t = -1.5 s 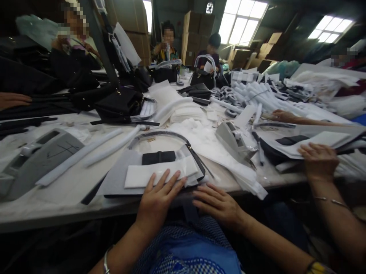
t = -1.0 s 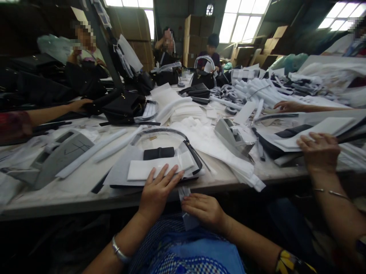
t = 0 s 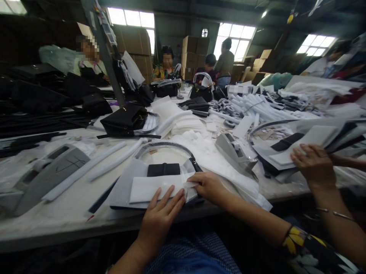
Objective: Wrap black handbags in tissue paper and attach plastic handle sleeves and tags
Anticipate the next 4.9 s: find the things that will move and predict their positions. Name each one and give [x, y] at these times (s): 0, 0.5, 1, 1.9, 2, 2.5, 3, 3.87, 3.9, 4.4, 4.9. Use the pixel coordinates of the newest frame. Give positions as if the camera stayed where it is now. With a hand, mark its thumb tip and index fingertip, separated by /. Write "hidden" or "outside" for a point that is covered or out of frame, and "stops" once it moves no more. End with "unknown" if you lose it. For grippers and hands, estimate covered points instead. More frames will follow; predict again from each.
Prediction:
piece of clear tape: hidden hidden hidden hidden [246, 149] [258, 168] [232, 179] [184, 176] [184, 175] [182, 171] [183, 175]
left hand: [175, 208]/[186, 198] [172, 206]/[185, 196] [170, 203]/[190, 192] [166, 202]/[188, 193] [166, 203]/[189, 193] [167, 203]/[188, 194] [167, 204]/[188, 193] [174, 203]/[189, 191] stops
right hand: [195, 185]/[186, 184] [185, 185]/[189, 183] [181, 175]/[184, 167] [241, 139]/[243, 146] [248, 137]/[248, 146] [255, 167]/[257, 170] [236, 181]/[232, 181] [184, 182]/[183, 170] [183, 182]/[183, 169] [179, 167]/[177, 163] [179, 165]/[176, 165]

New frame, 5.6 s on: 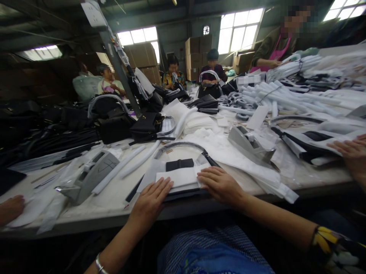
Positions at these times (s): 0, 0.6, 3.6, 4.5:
left hand: [156, 197]/[171, 183] [165, 202]/[170, 184] unknown
right hand: [202, 190]/[195, 184] [191, 208]/[190, 204] [362, 141]/[328, 151] [194, 200]/[192, 193]

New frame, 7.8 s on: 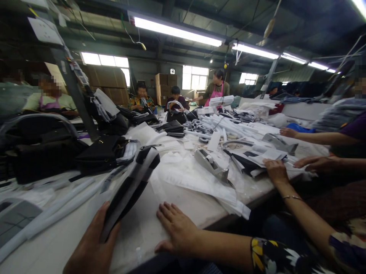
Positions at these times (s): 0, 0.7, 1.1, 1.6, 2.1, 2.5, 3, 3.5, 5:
black handbag with white padding: [129, 190] [125, 186] [137, 193] [147, 214] [147, 219] [148, 214] [148, 217] [151, 215] [153, 209]
translucent wrapping strip: [145, 163] [141, 157] [162, 168] hidden hidden hidden hidden hidden [178, 193]
translucent wrapping strip: [137, 232] [137, 232] [141, 235] outside [130, 193] [112, 192] [114, 178] [98, 190] [145, 255]
left hand: [116, 220]/[103, 202] [108, 218]/[95, 203] [116, 228]/[117, 209] [141, 252]/[156, 228] [146, 255]/[159, 232] [143, 257]/[158, 230] [144, 256]/[158, 230] [146, 257]/[160, 230] [138, 262]/[145, 241]
right hand: [155, 255]/[157, 213] [134, 256]/[134, 222] outside/[130, 261] [141, 184]/[141, 182] [130, 186]/[134, 186] [113, 186]/[116, 182] [114, 180]/[115, 182] [93, 190]/[95, 190] [156, 268]/[151, 254]

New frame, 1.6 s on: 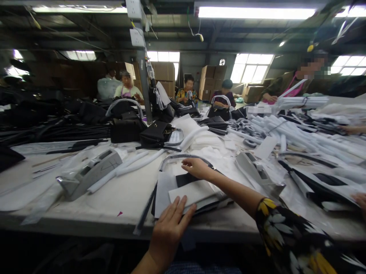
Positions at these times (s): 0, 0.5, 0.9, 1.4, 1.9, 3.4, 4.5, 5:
translucent wrapping strip: [188, 237] [174, 170] [170, 164] [172, 154] [162, 159] [185, 222] [182, 224] [186, 246]
left hand: [182, 218]/[195, 206] [184, 222]/[197, 210] [182, 222]/[196, 209] [184, 222]/[197, 209] [184, 223]/[197, 210] [178, 224]/[185, 211] [179, 225]/[188, 215] [177, 223]/[188, 213]
right hand: [183, 167]/[182, 165] [171, 165]/[174, 167] [167, 160]/[167, 158] [167, 156]/[166, 158] [155, 159]/[155, 159] [196, 235]/[192, 222] [187, 248]/[184, 249] outside/[188, 273]

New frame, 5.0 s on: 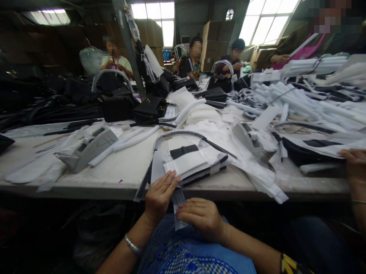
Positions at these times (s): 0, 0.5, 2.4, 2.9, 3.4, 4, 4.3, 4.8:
black handbag with white padding: [188, 161] [186, 159] hidden hidden [182, 162] [180, 165] [177, 165] [177, 164]
translucent wrapping strip: [178, 202] [171, 172] hidden hidden [170, 169] [169, 169] [169, 173] [168, 173]
piece of clear tape: hidden hidden [261, 137] [278, 158] [276, 165] [173, 172] [175, 177] [176, 176]
right hand: [185, 219]/[177, 218] [176, 172]/[171, 174] [262, 132]/[261, 138] [280, 153]/[280, 158] [275, 162]/[274, 163] [176, 171]/[179, 171] [174, 172]/[175, 172] [173, 173]/[173, 168]

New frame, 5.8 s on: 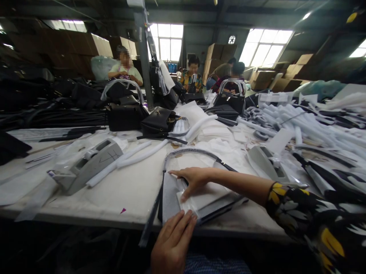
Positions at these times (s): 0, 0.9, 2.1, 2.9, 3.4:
black handbag with white padding: [197, 196] [198, 191] hidden hidden [208, 174]
translucent wrapping strip: hidden [227, 188] hidden hidden [239, 162]
translucent wrapping strip: [186, 202] [185, 203] hidden hidden [190, 185]
coiled strap in white wrap: hidden hidden hidden [265, 125] [267, 135]
left hand: [185, 234]/[195, 219] [157, 190]/[153, 183] unknown
right hand: [183, 201]/[169, 172] [227, 176]/[228, 167] [266, 138]/[259, 138] [262, 125]/[264, 129] [292, 130]/[262, 133]

